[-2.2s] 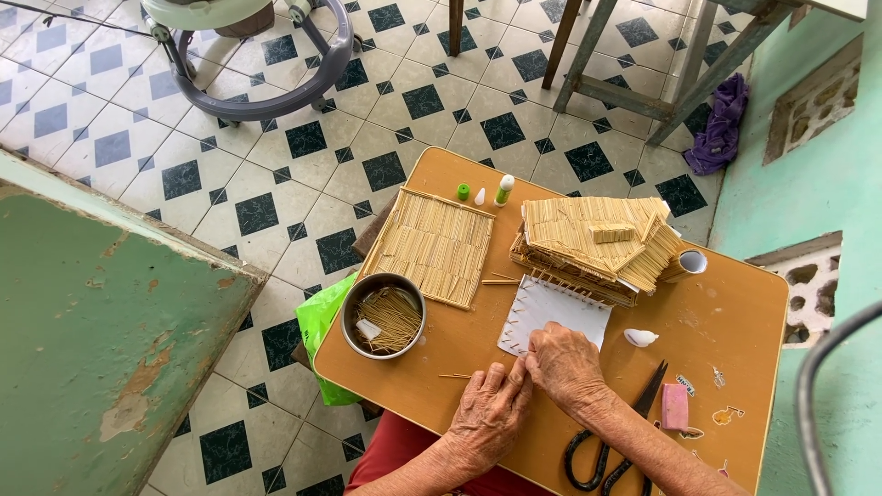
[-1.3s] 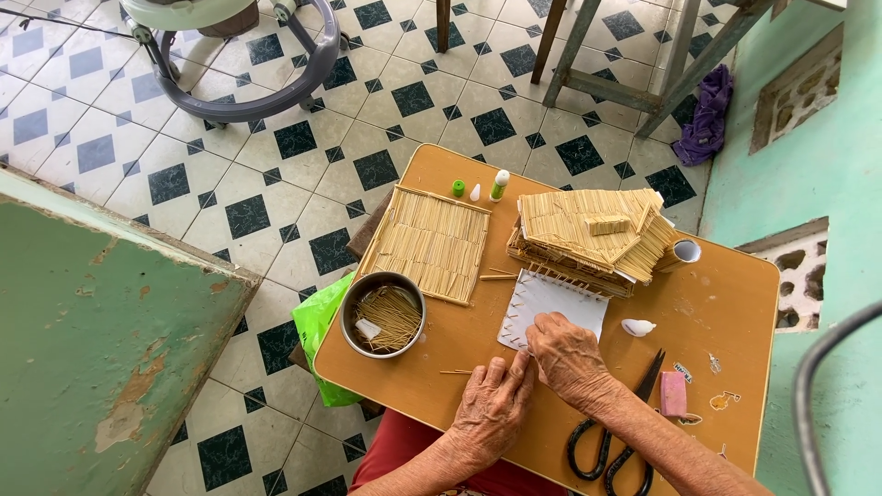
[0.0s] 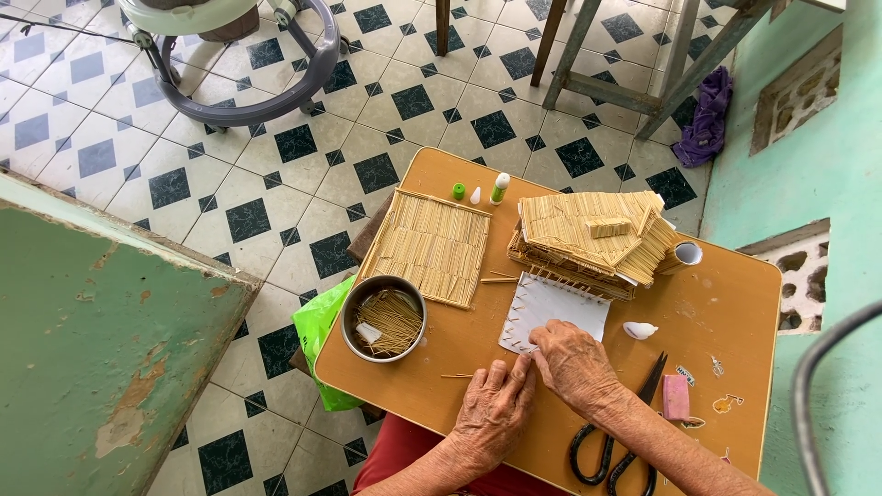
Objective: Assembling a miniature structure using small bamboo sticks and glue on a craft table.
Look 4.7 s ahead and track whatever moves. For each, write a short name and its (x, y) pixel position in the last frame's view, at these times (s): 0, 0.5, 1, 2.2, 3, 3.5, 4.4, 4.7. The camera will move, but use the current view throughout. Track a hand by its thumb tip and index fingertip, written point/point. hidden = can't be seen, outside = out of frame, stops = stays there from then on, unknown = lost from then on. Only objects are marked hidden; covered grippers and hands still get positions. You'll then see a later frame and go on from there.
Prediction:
short bamboo stick piece: (532, 349) (531, 349) (531, 350) (530, 349) (530, 350) (534, 351) (554, 412) (550, 405)
left hand: (513, 394)/(532, 360) (511, 392)/(530, 364) (512, 396)/(530, 365) (514, 396)/(531, 362) (516, 395)/(533, 363) (519, 394)/(530, 368) (545, 413)/(550, 418) (548, 405)/(554, 408)
right hand: (537, 355)/(538, 344) (538, 344)/(540, 347) (538, 343)/(544, 349) (541, 344)/(539, 351) (538, 346)/(536, 351) (542, 346)/(541, 348) (552, 420)/(544, 405) (549, 408)/(546, 399)

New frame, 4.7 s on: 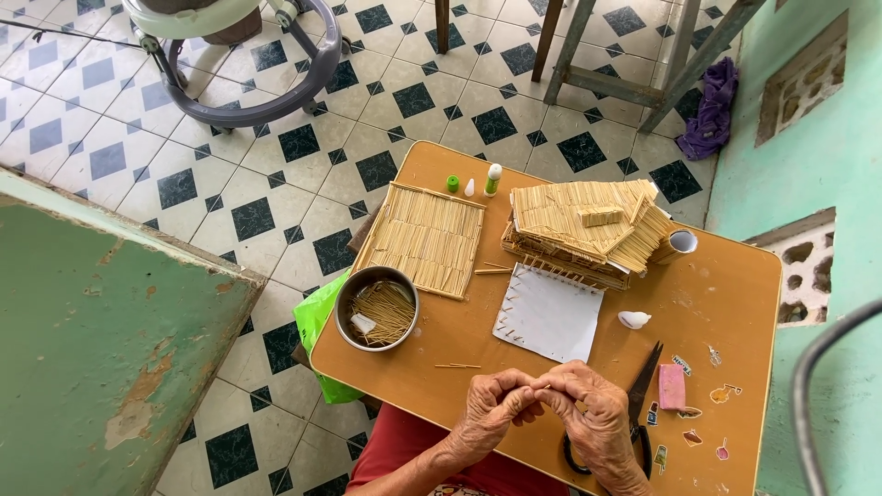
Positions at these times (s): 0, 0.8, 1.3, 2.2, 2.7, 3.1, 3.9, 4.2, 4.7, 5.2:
left hand: (537, 390)/(544, 394) (527, 376)/(541, 362) (529, 379)/(539, 363) (524, 362)/(539, 364) (523, 361)/(532, 367) (526, 361)/(531, 368) (520, 339)/(531, 343) (517, 325)/(523, 333) (512, 323)/(517, 329) (507, 324)/(514, 330)
right hand: (537, 392)/(534, 384) (533, 375)/(535, 364) (530, 376)/(531, 365) (534, 373)/(529, 368) (535, 368)/(535, 366) (536, 369)/(535, 367) (535, 353)/(539, 345) (534, 334)/(535, 331) (525, 335)/(528, 334) (529, 336)/(531, 337)

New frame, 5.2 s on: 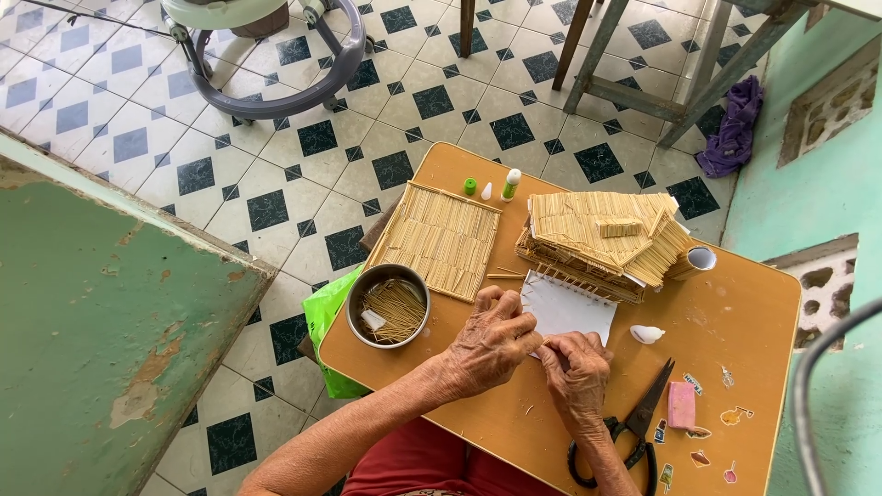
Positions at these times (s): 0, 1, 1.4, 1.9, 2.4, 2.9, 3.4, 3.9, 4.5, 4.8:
left hand: (520, 331)/(527, 337) (534, 342)/(539, 342) (533, 339)/(535, 340) (538, 343)/(538, 347) stops
right hand: (540, 344)/(542, 346) (544, 345)/(544, 350) (545, 343)/(545, 351) (543, 343)/(546, 350) (544, 343)/(544, 347) (545, 347)/(546, 348) (542, 343)/(546, 359) (545, 344)/(547, 360) (591, 358)/(596, 350) (554, 357)/(561, 350)

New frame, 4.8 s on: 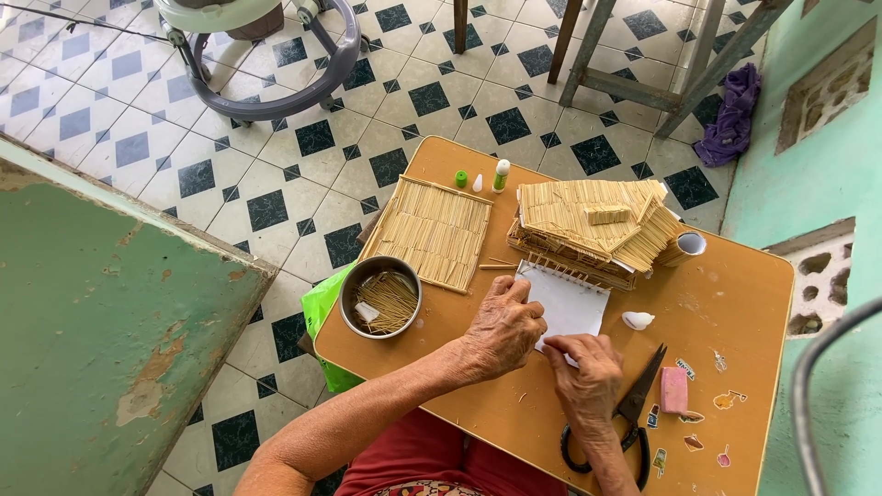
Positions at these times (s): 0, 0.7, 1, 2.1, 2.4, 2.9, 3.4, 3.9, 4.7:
small white glue bottle: (637, 320) (637, 320) (637, 320) (610, 348) (567, 369) (552, 361) (551, 359) (548, 362) (542, 365)
right hand: (545, 344)/(553, 338) (583, 358)/(594, 352) (631, 339)/(659, 343) (608, 361)/(620, 356) (567, 379)/(574, 359) (553, 367)/(559, 355) (551, 366)/(558, 353) (548, 368)/(554, 357) (540, 372)/(543, 370)

